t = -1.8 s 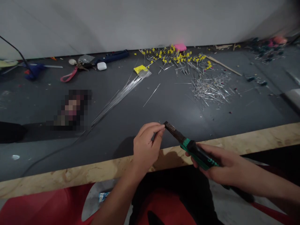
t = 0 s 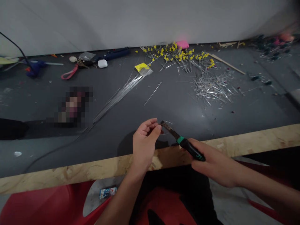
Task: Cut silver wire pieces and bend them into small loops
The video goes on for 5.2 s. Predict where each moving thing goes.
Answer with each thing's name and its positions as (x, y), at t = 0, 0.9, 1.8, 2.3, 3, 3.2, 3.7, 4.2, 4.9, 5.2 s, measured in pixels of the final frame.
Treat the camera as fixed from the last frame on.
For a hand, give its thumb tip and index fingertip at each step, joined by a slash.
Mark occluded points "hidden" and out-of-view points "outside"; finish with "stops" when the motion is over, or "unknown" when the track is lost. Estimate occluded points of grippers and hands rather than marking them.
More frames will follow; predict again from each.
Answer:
green-handled pliers: (192, 151) (191, 151) (190, 151) (192, 152) (189, 153) (197, 151) (208, 106) (205, 103) stops
silver wire loop: (166, 128) (164, 126) (164, 124) (165, 124) (159, 122) (154, 119) (162, 116) (162, 106) stops
left hand: (159, 126)/(157, 120) (158, 127)/(162, 123) (160, 125)/(156, 120) (159, 127)/(156, 123) (154, 120)/(152, 118) (149, 117)/(145, 115) (156, 115)/(153, 111) (161, 103)/(159, 100) (159, 107)/(159, 109) (160, 107)/(159, 111)
right hand: (196, 162)/(187, 158) (194, 167)/(183, 158) (193, 168)/(188, 161) (195, 170)/(189, 163) (191, 170)/(179, 159) (202, 168)/(186, 154) (204, 111)/(205, 112) (166, 101)/(163, 104) (163, 105)/(161, 107) (164, 105)/(161, 107)

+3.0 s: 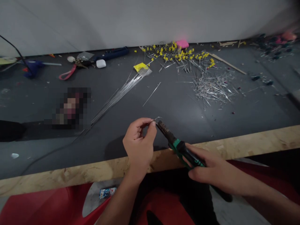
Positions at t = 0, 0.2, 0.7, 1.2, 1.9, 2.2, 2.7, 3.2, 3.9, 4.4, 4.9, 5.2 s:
green-handled pliers: (188, 156) (196, 154) (208, 107) (205, 104) stops
silver wire loop: (158, 124) (152, 121) (161, 118) (161, 107) (160, 108) (160, 108) (160, 106) (163, 106) (163, 98) (163, 102) stops
left hand: (153, 122)/(151, 120) (147, 119)/(143, 117) (155, 117)/(152, 113) (160, 105)/(158, 101) (159, 108)/(159, 110) (159, 108)/(159, 112) (159, 105)/(156, 109) (149, 96)/(151, 100) (155, 90)/(156, 87) (161, 99)/(162, 98) (146, 83)/(150, 84) (150, 67)/(151, 68)
right hand: (190, 174)/(178, 162) (202, 172)/(185, 156) (204, 112)/(205, 114) (165, 103)/(162, 106) (162, 106)/(160, 108) (163, 106)/(160, 108) (163, 103)/(161, 106) (168, 98)/(166, 100) (170, 96)/(169, 95) (168, 99)/(165, 98) stops

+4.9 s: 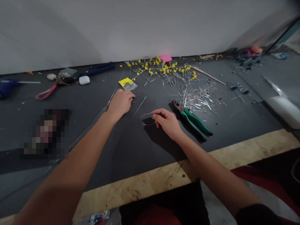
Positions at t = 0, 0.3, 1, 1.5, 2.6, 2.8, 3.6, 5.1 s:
silver wire loop: (149, 119) (149, 119) (150, 119) (149, 124) (148, 125) (149, 126) (149, 126) (145, 124)
left hand: (133, 99)/(137, 99) (135, 85)/(136, 84) (146, 118)/(146, 113) (146, 121)/(147, 117) (146, 123)/(148, 120) (146, 124)/(149, 121) (146, 124)/(149, 121) (143, 121)/(144, 121)
right hand: (154, 116)/(152, 114) (153, 116)/(151, 115) (155, 116)/(154, 114) (151, 120)/(149, 119) (151, 121)/(149, 120) (151, 122)/(148, 121) (150, 122)/(150, 122) (148, 121)/(147, 120)

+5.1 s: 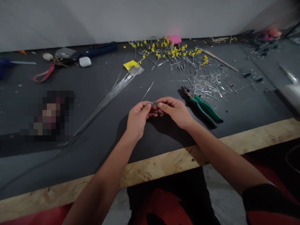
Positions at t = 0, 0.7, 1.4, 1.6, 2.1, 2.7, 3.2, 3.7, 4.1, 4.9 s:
silver wire loop: (155, 108) (156, 108) (154, 104) (145, 99) (149, 100) (158, 112) (158, 108) stops
left hand: (152, 105)/(154, 105) (152, 105)/(154, 104) (148, 104)/(149, 102) (141, 102)/(141, 101) (145, 103)/(145, 103) (152, 108)/(156, 106) (153, 106)/(154, 104) (154, 106)/(154, 103) (154, 106)/(154, 103) (151, 106)/(154, 101)
right hand: (158, 105)/(156, 104) (161, 106)/(158, 103) (164, 101)/(160, 98) (166, 98)/(163, 97) (164, 99)/(161, 97) (160, 106)/(159, 105) (162, 104)/(161, 103) (160, 106)/(159, 105) (160, 108)/(158, 107) (159, 108)/(158, 108)

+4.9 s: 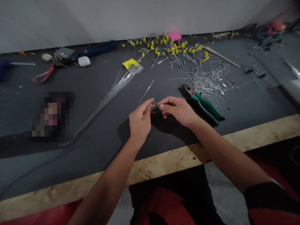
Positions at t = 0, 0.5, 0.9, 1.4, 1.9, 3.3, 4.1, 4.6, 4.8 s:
left hand: (151, 105)/(154, 100) (153, 104)/(154, 102) (153, 104)/(155, 103) (152, 106)/(156, 106) (147, 98)/(149, 98) (177, 76)/(174, 75) (159, 111)/(160, 111) (159, 118)/(164, 115) (159, 118)/(166, 115)
right hand: (160, 106)/(158, 106) (159, 106)/(159, 105) (159, 106)/(161, 106) (158, 105)/(158, 106) (161, 102)/(159, 104) (158, 100)/(156, 103) (166, 97)/(166, 100) (163, 102)/(164, 104) (163, 102)/(164, 105)

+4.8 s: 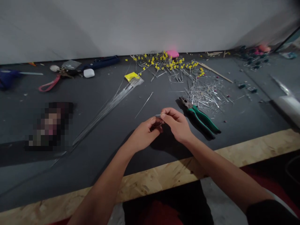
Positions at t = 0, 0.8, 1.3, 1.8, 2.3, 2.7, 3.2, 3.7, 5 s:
silver wire loop: (158, 121) (160, 118) (157, 122) (157, 120) (155, 123) (154, 123) (155, 125) (159, 128) (157, 121)
short silver wire piece: (159, 126) (156, 121) (154, 118) (155, 117) (153, 116) (154, 116) (155, 117) (157, 119) hidden
left hand: (158, 130)/(164, 127) (150, 123)/(155, 124) (154, 120)/(156, 115) (157, 120)/(160, 123) (157, 119)/(156, 116) (156, 118)/(156, 116) (157, 119)/(157, 117) (158, 122)/(158, 124) (155, 120)/(159, 117)

